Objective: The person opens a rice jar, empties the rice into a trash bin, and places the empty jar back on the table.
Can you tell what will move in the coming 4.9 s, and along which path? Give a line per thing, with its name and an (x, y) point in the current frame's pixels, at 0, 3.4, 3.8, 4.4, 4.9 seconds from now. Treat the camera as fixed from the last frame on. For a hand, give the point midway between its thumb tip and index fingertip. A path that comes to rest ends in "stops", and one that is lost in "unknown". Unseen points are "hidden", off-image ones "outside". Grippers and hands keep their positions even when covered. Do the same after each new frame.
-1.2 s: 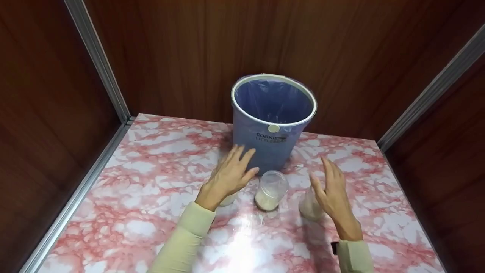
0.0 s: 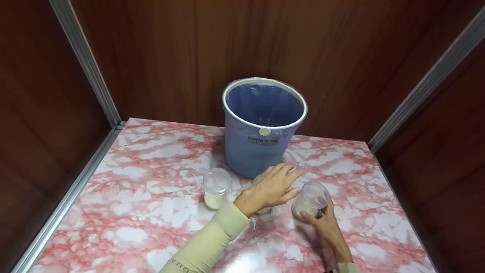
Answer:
clear plastic rice jar: (310, 203) hidden (285, 209) (308, 176) (320, 131)
clear round jar lid: (315, 194) (299, 232) (285, 196) (223, 180) (188, 207)
left hand: (305, 179) (321, 239) (306, 199) (243, 175) (208, 201)

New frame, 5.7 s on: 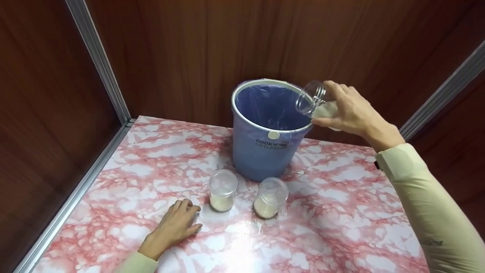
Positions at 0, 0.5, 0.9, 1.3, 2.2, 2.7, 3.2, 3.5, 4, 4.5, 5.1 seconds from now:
clear plastic rice jar: (320, 105) (310, 106) (306, 108) (305, 108) (304, 107) (301, 108) (298, 108) (292, 106) (289, 106) (294, 102) (303, 93)
right hand: (321, 102) (313, 104) (309, 107) (308, 108) (306, 106) (304, 106) (301, 106) (296, 104) (292, 103) (288, 111) (302, 95)

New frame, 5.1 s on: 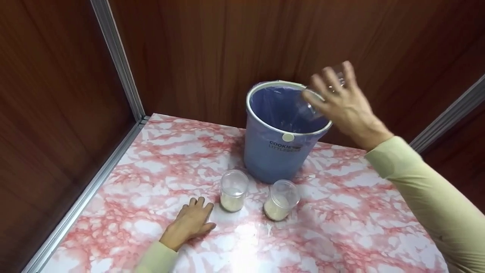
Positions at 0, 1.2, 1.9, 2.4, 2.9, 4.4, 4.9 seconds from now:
clear plastic rice jar: (320, 97) (347, 150) (357, 203) (351, 221) stops
clear plastic rice jar: (280, 201) (280, 201) (280, 201) (280, 201) (282, 206) (294, 219) (299, 212)
clear round jar lid: (284, 193) (284, 193) (284, 193) (284, 193) (287, 194) (299, 204) (301, 195)
left hand: (217, 213) (219, 198) (235, 181) (275, 188) (299, 193) (314, 206) (322, 199)
right hand: (319, 99) (348, 145) (358, 198) (358, 216) (352, 239) (298, 212) (297, 206)

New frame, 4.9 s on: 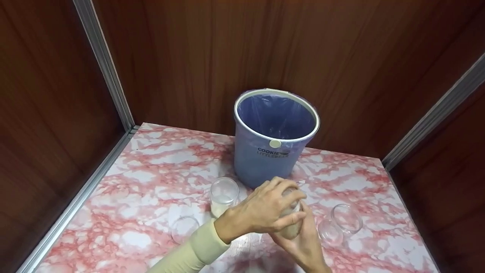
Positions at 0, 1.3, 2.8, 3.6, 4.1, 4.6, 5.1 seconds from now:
clear plastic rice jar: (289, 218) (276, 234) (274, 256) (281, 220) (308, 180) (320, 139) (321, 124)
clear round jar lid: (289, 200) (277, 216) (272, 239) (241, 209) (212, 203) (173, 207) (159, 211)
left hand: (308, 203) (298, 218) (293, 252) (258, 205) (226, 197) (190, 200) (176, 207)
right hand: (286, 212) (279, 226) (274, 243) (285, 215) (312, 175) (323, 133) (324, 123)

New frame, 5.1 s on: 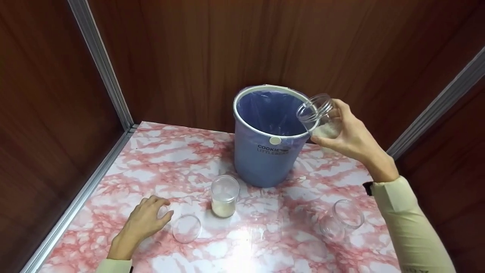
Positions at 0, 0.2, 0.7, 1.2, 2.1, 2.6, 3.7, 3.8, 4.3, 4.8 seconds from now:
clear plastic rice jar: (321, 120) (319, 119) (314, 118) (312, 119) (310, 118) (309, 118) (309, 117) (309, 116) (305, 116) (301, 115)
right hand: (324, 119) (322, 118) (318, 117) (316, 118) (314, 117) (313, 116) (312, 117) (311, 117) (307, 117) (303, 114)

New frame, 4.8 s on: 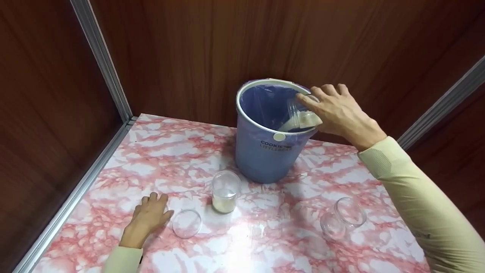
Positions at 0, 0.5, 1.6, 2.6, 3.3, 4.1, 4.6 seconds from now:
clear plastic rice jar: (307, 112) (304, 112) (299, 108) (302, 104) (305, 103) (299, 103) (316, 103)
right hand: (309, 111) (307, 106) (294, 111) (302, 106) (300, 106) (300, 105) (322, 101)

